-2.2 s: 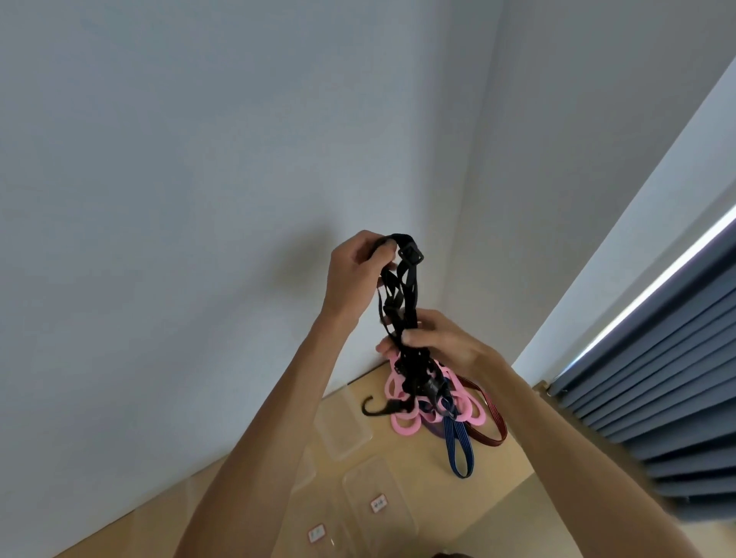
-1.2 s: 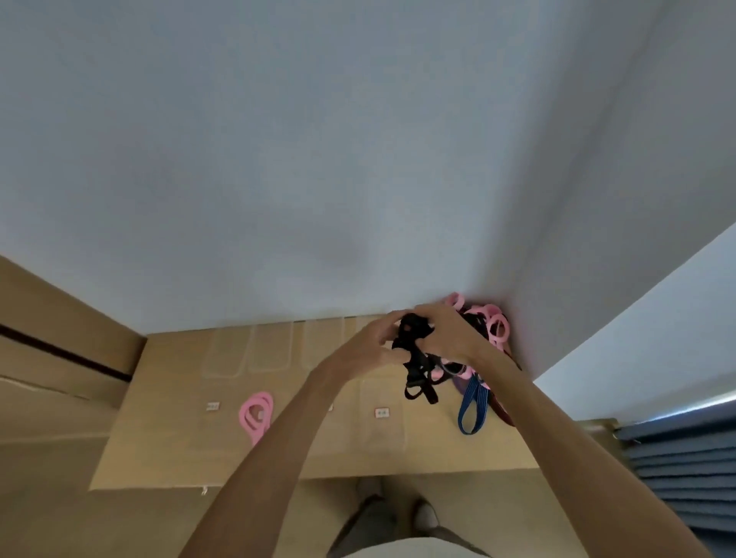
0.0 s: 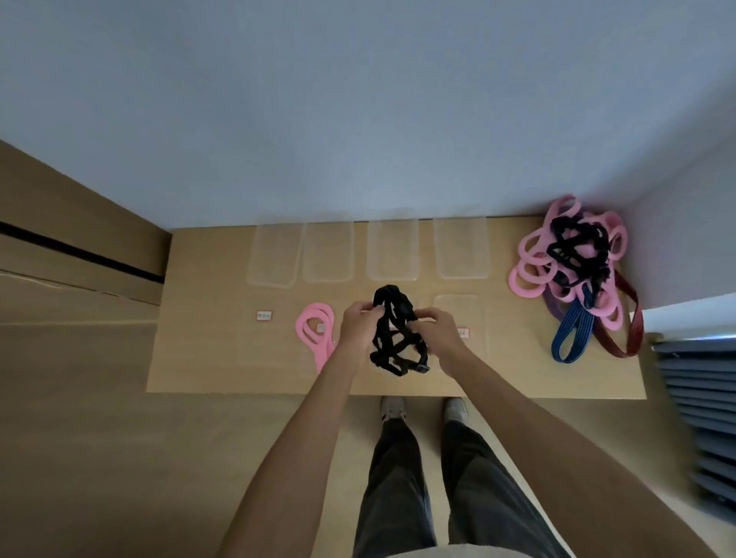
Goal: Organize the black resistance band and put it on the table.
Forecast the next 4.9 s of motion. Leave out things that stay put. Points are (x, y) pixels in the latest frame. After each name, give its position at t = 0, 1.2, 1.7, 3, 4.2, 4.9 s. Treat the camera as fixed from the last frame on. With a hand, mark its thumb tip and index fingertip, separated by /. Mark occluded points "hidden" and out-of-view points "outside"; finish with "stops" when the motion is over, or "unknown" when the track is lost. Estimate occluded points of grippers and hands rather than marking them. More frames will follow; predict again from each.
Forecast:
black strap resistance band with hook: (578, 249) (578, 249) (607, 247) (655, 190) (548, 214) (456, 248)
left hand: (379, 308)/(380, 307) (508, 253)/(514, 235) (594, 247)/(596, 254) (722, 145)/(733, 138) (561, 253)/(543, 170) (442, 267)/(445, 253)
right hand: (409, 327)/(409, 319) (578, 265)/(577, 244) (633, 278)/(631, 259) (654, 249)/(639, 221) (580, 189)/(576, 197) (493, 253)/(483, 254)

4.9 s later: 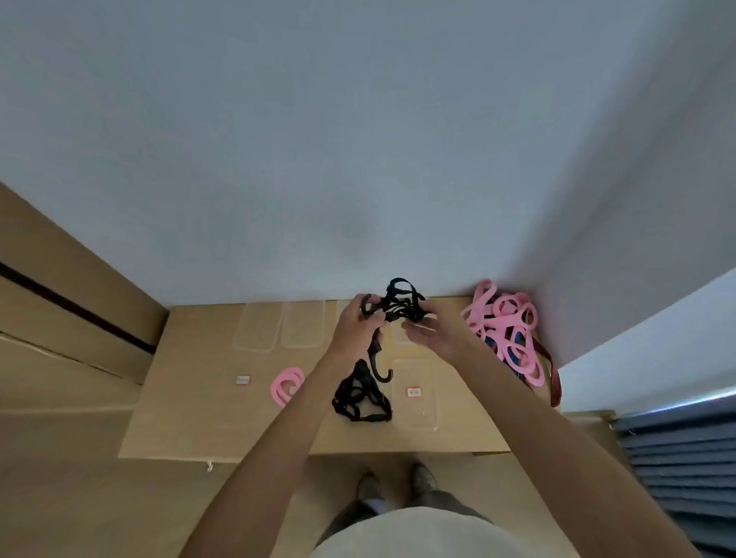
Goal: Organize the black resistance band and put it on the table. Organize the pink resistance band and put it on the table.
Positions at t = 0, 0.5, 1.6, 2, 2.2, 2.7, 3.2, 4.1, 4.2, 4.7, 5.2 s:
black strap resistance band with hook: (393, 308) (356, 359) (363, 385) stops
pink figure-eight resistance band: hidden (478, 306) (478, 306) (478, 306) (478, 306) (478, 306) (481, 316) (498, 257) (481, 255) (375, 306) (315, 314)
left hand: (380, 318)/(382, 308) (345, 375)/(346, 377) (346, 355)/(343, 348) (423, 284)/(427, 274) (457, 286)/(461, 276) (487, 311)/(487, 316) (484, 336)/(482, 326) (511, 198)/(520, 185) (486, 183)/(486, 171) (340, 262)/(342, 258) (303, 314)/(320, 306)
right hand: (417, 310)/(410, 311) (367, 356)/(363, 349) (382, 353)/(386, 341) (452, 294)/(451, 281) (498, 299)/(494, 286) (536, 332)/(530, 324) (522, 338)/(515, 332) (488, 303)/(484, 303) (482, 307)/(477, 306) (410, 321)/(414, 305) (310, 304)/(324, 292)

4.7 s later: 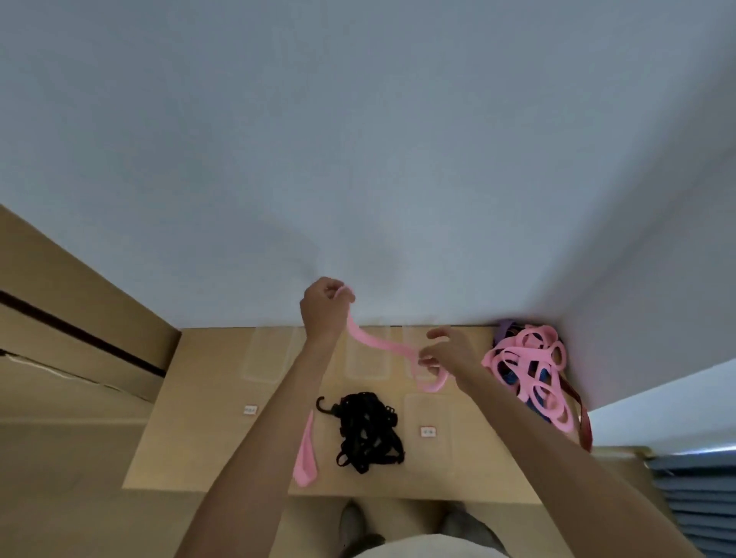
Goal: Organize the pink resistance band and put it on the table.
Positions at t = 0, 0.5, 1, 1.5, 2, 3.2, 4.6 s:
pink figure-eight resistance band: (385, 344) (329, 352) (318, 367) (291, 424) (294, 429) stops
pink figure-eight resistance band: hidden hidden hidden hidden (468, 366) (544, 366) (553, 375)
left hand: (348, 298)/(350, 294) (307, 354)/(325, 347) (309, 371)/(318, 364) (270, 437)/(277, 429) (279, 435)/(282, 433) (515, 368)/(518, 358) (545, 350)/(549, 352)
right hand: (424, 361)/(428, 342) (314, 346)/(330, 330) (319, 357)/(323, 336) (313, 398)/(304, 386) (309, 416)/(304, 417) (575, 390)/(564, 380) (570, 402)/(569, 394)

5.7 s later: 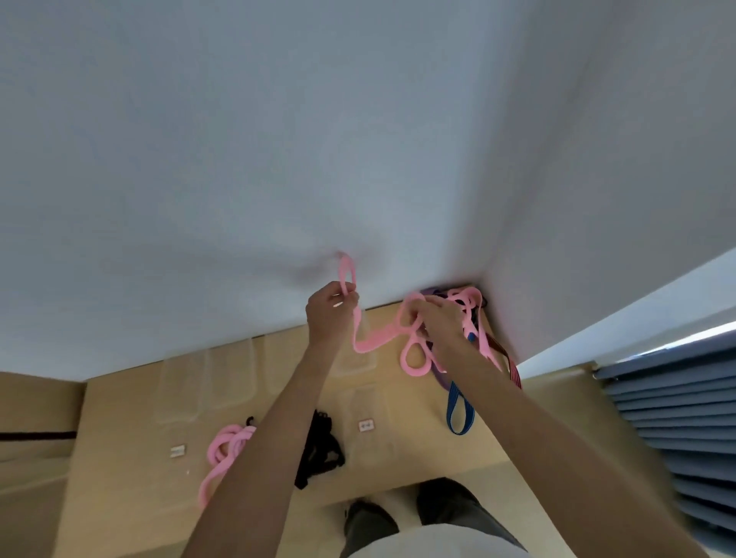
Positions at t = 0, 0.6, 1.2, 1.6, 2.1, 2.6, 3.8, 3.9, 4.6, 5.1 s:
pink figure-eight resistance band: (370, 342) (332, 291) (282, 344) (244, 425) (235, 448) (228, 445) stops
pink figure-eight resistance band: hidden hidden hidden hidden hidden (418, 334) (467, 318) (469, 317) (483, 297) (496, 283)
left hand: (352, 298)/(358, 292) (337, 309)/(333, 309) (259, 360)/(266, 369) (207, 463)/(207, 443) (192, 472)/(196, 470) (258, 345)/(257, 326) (457, 342)/(454, 333) (465, 348)/(463, 330) (483, 278)/(488, 277) (468, 237)/(475, 231)
right hand: (412, 315)/(410, 316) (306, 271)/(314, 274) (300, 316)/(282, 308) (261, 393)/(259, 381) (232, 423)/(230, 417) (300, 333)/(308, 312) (481, 342)/(479, 344) (483, 346)/(479, 346) (481, 343)/(480, 330) (479, 324)/(481, 320)

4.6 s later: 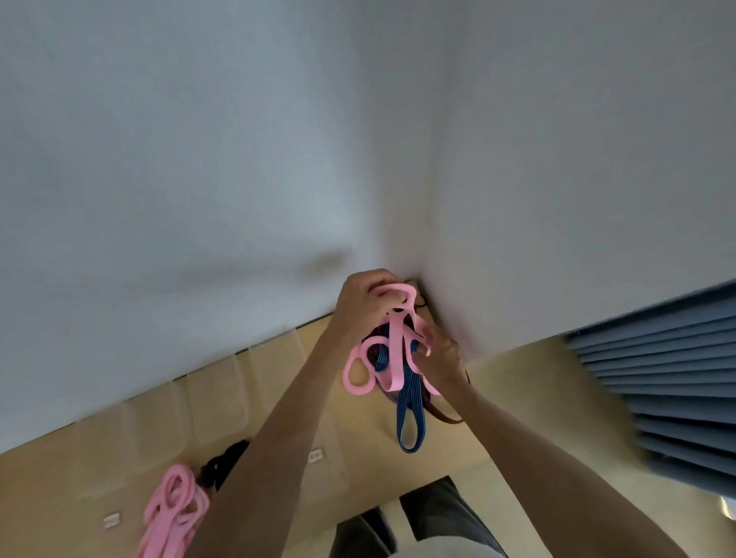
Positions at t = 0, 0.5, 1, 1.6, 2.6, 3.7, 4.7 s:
pink figure-eight resistance band: (408, 313) (405, 308) (269, 344) (238, 455) (224, 500) (151, 516) (163, 504)
left hand: (400, 297)/(405, 296) (353, 274)/(362, 264) (155, 315)/(170, 314) (150, 436)/(162, 428) (218, 541)/(216, 506) outside (208, 408)/(215, 385)
right hand: (422, 351)/(420, 336) (412, 338)/(415, 331) (372, 385)/(370, 381) (296, 439)/(296, 453) (250, 478)/(233, 477) (158, 511)/(156, 493) (292, 400)/(288, 373)

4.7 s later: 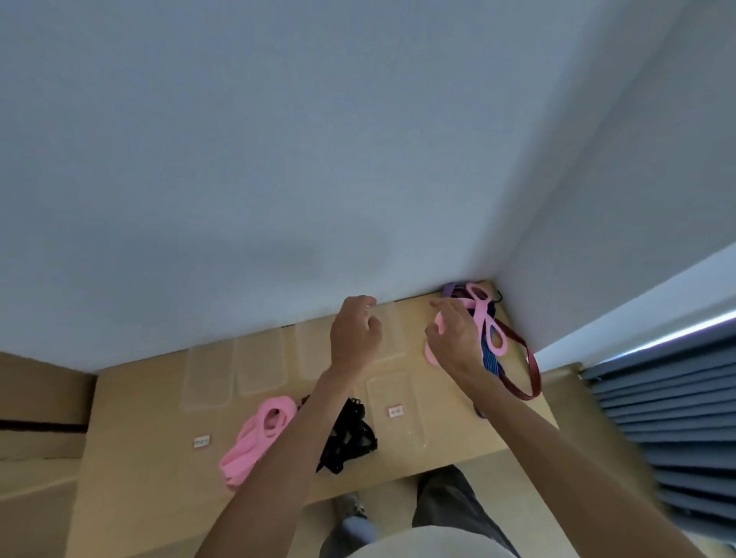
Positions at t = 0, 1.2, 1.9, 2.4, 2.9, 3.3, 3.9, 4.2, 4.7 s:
pink figure-eight resistance band: (478, 313) (491, 329) (482, 302) (492, 315) (496, 311) (493, 289) (473, 284) (417, 300) (317, 398)
left hand: (369, 320)/(374, 304) (497, 308)/(496, 302) (471, 295)/(477, 286) (477, 308)/(471, 312) (472, 295)/(473, 292) (484, 268)/(490, 260) (472, 258)/(471, 261) (398, 301)/(399, 299) (278, 418)/(272, 410)
right hand: (435, 325)/(432, 305) (517, 297)/(514, 298) (503, 254)/(497, 256) (525, 262)/(531, 269) (542, 285)/(533, 286) (514, 270)/(509, 269) (495, 288)/(486, 265) (449, 341)/(442, 307) (345, 412)/(339, 399)

